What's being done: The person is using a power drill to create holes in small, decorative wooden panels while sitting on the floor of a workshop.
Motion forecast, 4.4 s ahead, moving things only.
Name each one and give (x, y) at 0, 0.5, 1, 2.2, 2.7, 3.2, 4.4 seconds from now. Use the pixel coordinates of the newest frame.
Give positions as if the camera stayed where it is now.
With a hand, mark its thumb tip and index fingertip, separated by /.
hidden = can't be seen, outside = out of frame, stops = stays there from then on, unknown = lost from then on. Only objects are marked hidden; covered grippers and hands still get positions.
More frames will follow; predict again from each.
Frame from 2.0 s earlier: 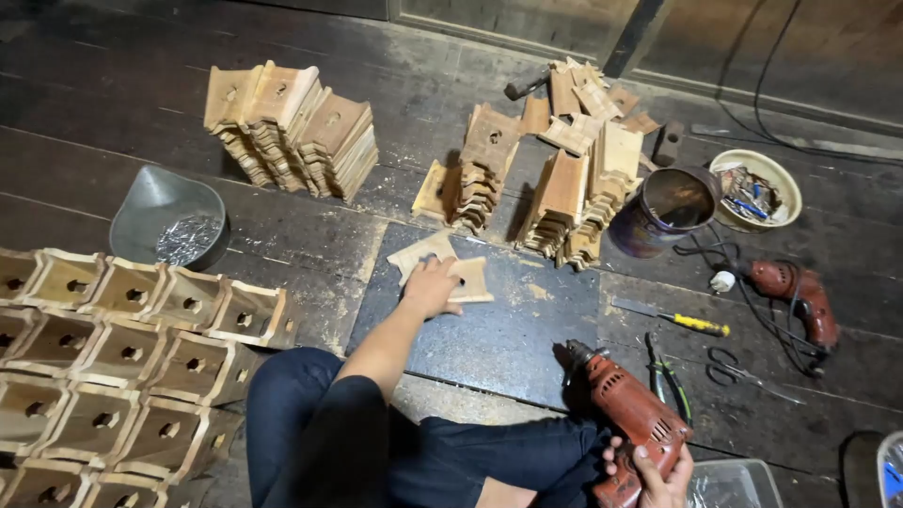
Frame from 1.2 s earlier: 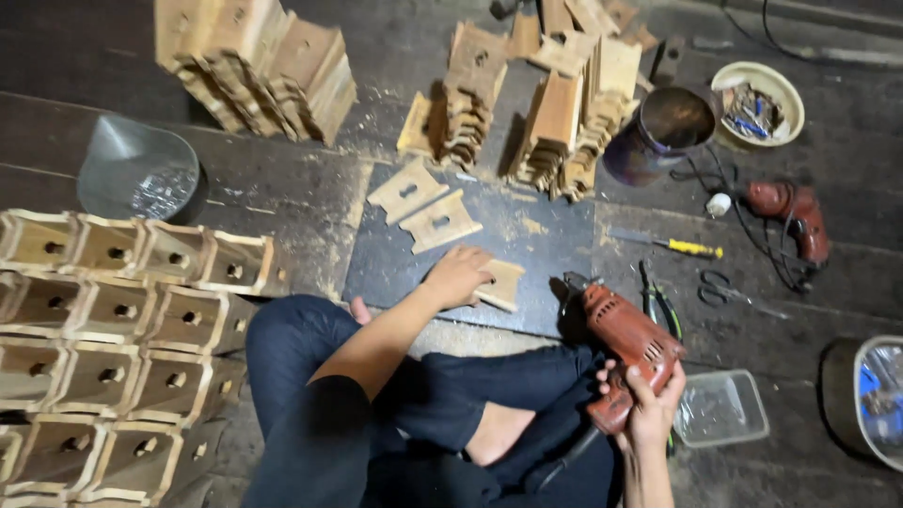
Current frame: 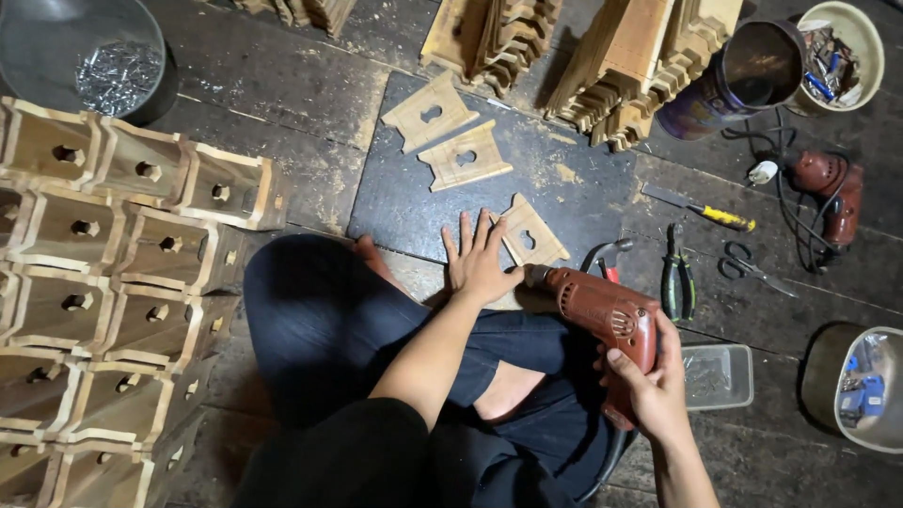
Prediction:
red power drill: (607, 313) (602, 306) (577, 288) (568, 242) (553, 233) (554, 232) (570, 264)
left hand: (525, 269)/(503, 217) (529, 285)/(504, 218) (518, 277)/(503, 218) (497, 232)/(491, 209) (501, 231)/(491, 209) (520, 248)/(493, 209) (520, 260)/(499, 211)
right hand: (612, 354)/(652, 307) (605, 340)/(637, 301) (578, 323)/(601, 261) (574, 274)/(599, 222) (556, 265)/(579, 206) (566, 263)/(587, 208) (582, 299)/(602, 246)

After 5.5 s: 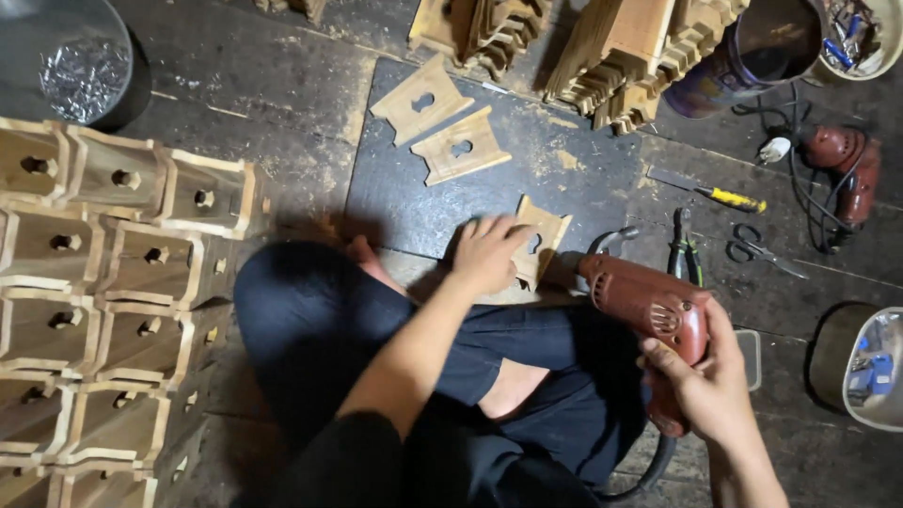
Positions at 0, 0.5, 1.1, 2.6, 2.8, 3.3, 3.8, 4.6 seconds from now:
red power drill: (645, 306) (647, 314) (621, 309) (583, 249) (581, 245) (564, 241) (576, 247) (600, 278)
left hand: (507, 265)/(540, 226) (534, 266)/(519, 217) (540, 271)/(515, 219) (505, 233)/(505, 208) (507, 235)/(504, 209) (522, 258)/(505, 207) stops
right hand: (648, 342)/(684, 294) (649, 353)/(688, 308) (629, 345)/(652, 299) (591, 280)/(608, 231) (590, 277)/(609, 229) (575, 275)/(590, 220) (585, 282)/(609, 232) (608, 310)/(629, 262)

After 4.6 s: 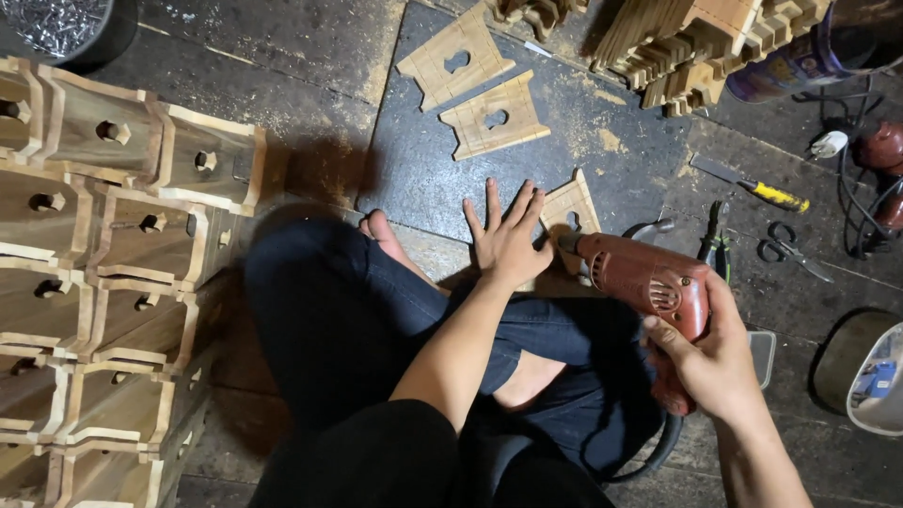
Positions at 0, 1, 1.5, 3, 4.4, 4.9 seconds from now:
red power drill: (643, 282) (625, 269) (736, 306) (700, 307) (651, 316) (628, 305)
wooden panel with keyhole cutout: (570, 219) (570, 215) (578, 224) outside stops
wooden panel with keyhole cutout: (495, 119) (495, 119) (495, 119) (495, 114) (546, 213) (546, 210)
left hand: (555, 240)/(541, 188) (566, 258)/(543, 188) (564, 270)/(603, 219) (525, 154)/(518, 109) (534, 250)/(517, 186) (535, 248)/(520, 184)
right hand: (650, 319)/(678, 267) (634, 310)/(658, 252) (738, 353)/(770, 328) (698, 343)/(704, 322) (656, 361)/(701, 314) (634, 348)/(672, 297)

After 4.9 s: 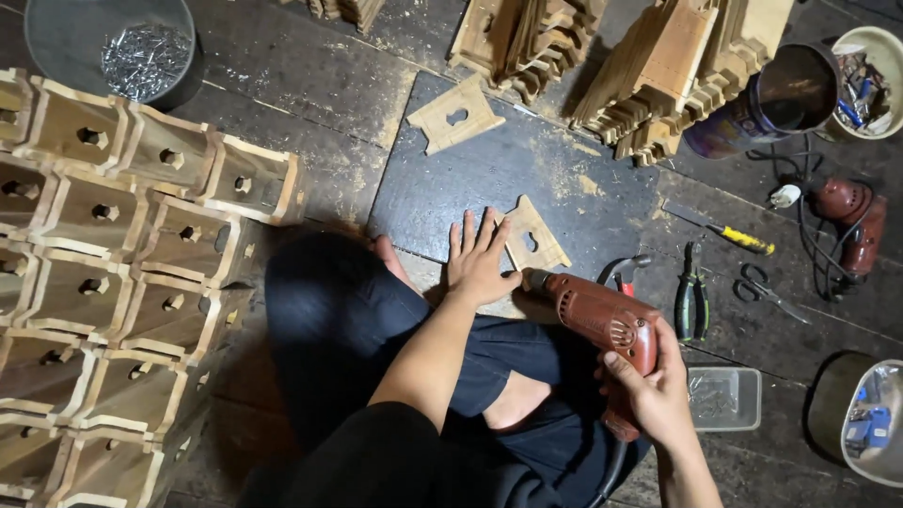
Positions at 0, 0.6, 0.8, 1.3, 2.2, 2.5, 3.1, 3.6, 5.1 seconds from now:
red power drill: (604, 319) (589, 300) (581, 292) (603, 277) (569, 233) (565, 232) (547, 222) (588, 257) (645, 286)
left hand: (521, 274)/(508, 218) (516, 285)/(508, 221) (513, 288)/(506, 220) (523, 282)/(505, 213) (494, 231)/(495, 211) (497, 236)/(495, 211) (506, 257)/(489, 208) (507, 250)/(500, 205) (517, 274)/(538, 209)
right hand: (610, 357)/(642, 312) (588, 339)/(614, 280) (581, 330)/(604, 270) (613, 317)/(636, 257) (575, 263)/(598, 213) (571, 263)/(587, 213) (555, 253)/(569, 199) (595, 288)/(617, 239) (653, 323)/(688, 276)

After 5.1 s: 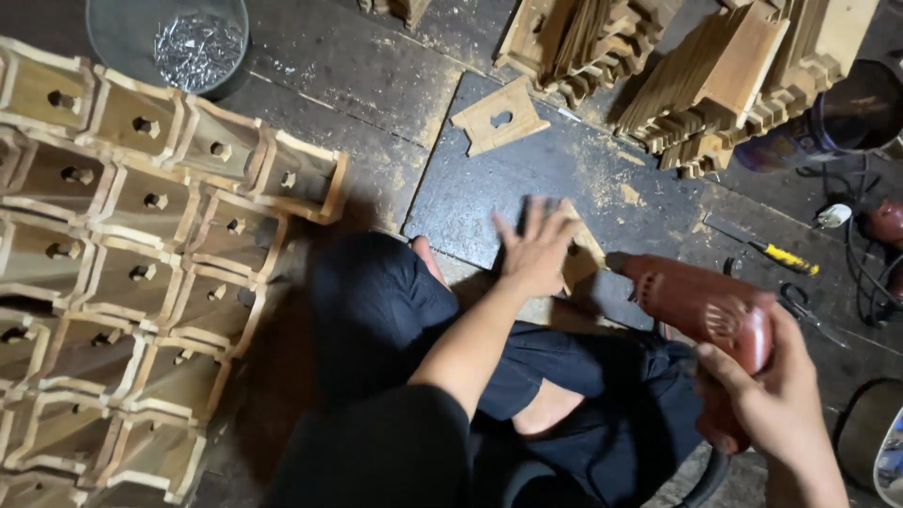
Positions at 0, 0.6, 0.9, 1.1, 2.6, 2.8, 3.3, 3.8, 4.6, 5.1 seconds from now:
red power drill: (698, 308) (688, 339) (664, 336) (653, 331) (655, 296) (645, 260) (622, 250) (611, 244) (644, 275) (637, 283)
left hand: (557, 283)/(582, 218) (546, 272)/(560, 231) (563, 278)/(560, 231) (564, 284)/(559, 232) (561, 284)/(557, 218) (540, 236)/(542, 214) (539, 240)/(541, 215) (547, 256)/(541, 215) stops
right hand: (705, 347)/(745, 301) (689, 379)/(730, 338) (665, 374)/(696, 330) (655, 368)/(687, 322) (663, 329)/(692, 277) (649, 288)/(674, 246) (628, 279)/(652, 233) (620, 276)/(637, 222) (649, 308)/(679, 256) (642, 315)/(666, 269)

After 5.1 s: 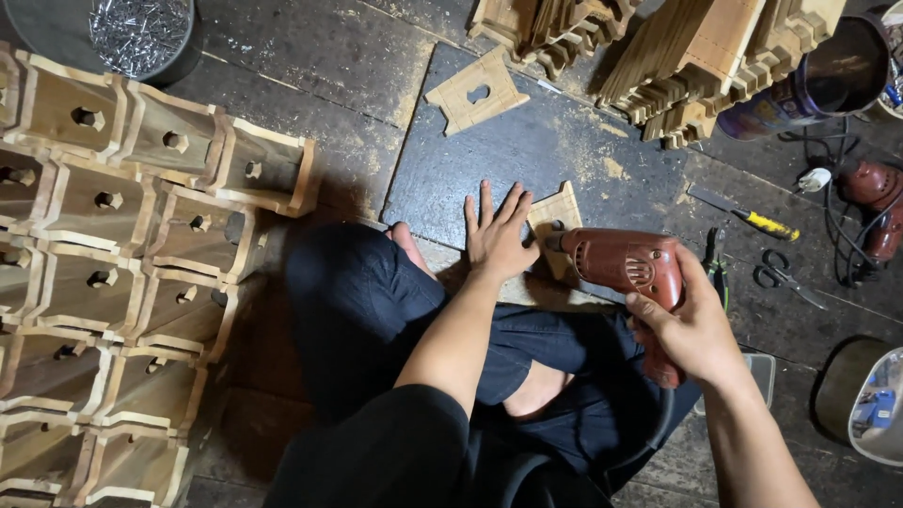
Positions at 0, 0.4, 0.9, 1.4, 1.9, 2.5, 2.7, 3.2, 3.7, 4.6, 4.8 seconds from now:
red power drill: (625, 264) (613, 263) (648, 271) (707, 323) (693, 304) (694, 305) (688, 300) (684, 294) (695, 311) (645, 313) (644, 309)
wooden panel with keyhole cutout: (556, 226) (557, 225) (556, 226) (542, 213) (536, 229) (485, 187) (464, 31) outside stops
wooden panel with keyhole cutout: (477, 93) (477, 93) (477, 93) (477, 93) (477, 93) (477, 93) (477, 93) (481, 83) (526, 223) (561, 221) (561, 221)
left hand: (537, 243)/(530, 191) (538, 249)/(532, 193) (541, 259)/(531, 191) (564, 257)/(548, 195) (528, 244)/(587, 179) (499, 171)/(490, 167) (434, 19)/(422, 32) (489, 22)/outside (524, 247)/(539, 187) (554, 250)/(533, 191) (555, 254)/(534, 190)
right hand: (631, 297)/(654, 248) (621, 295)/(647, 240) (653, 310)/(688, 248) (708, 354)/(731, 332) (693, 337)/(719, 317) (693, 334)/(716, 319) (690, 332)/(706, 318) (684, 327)/(709, 309) (694, 346)/(720, 326) (652, 350)/(689, 314) (649, 346)/(681, 309)

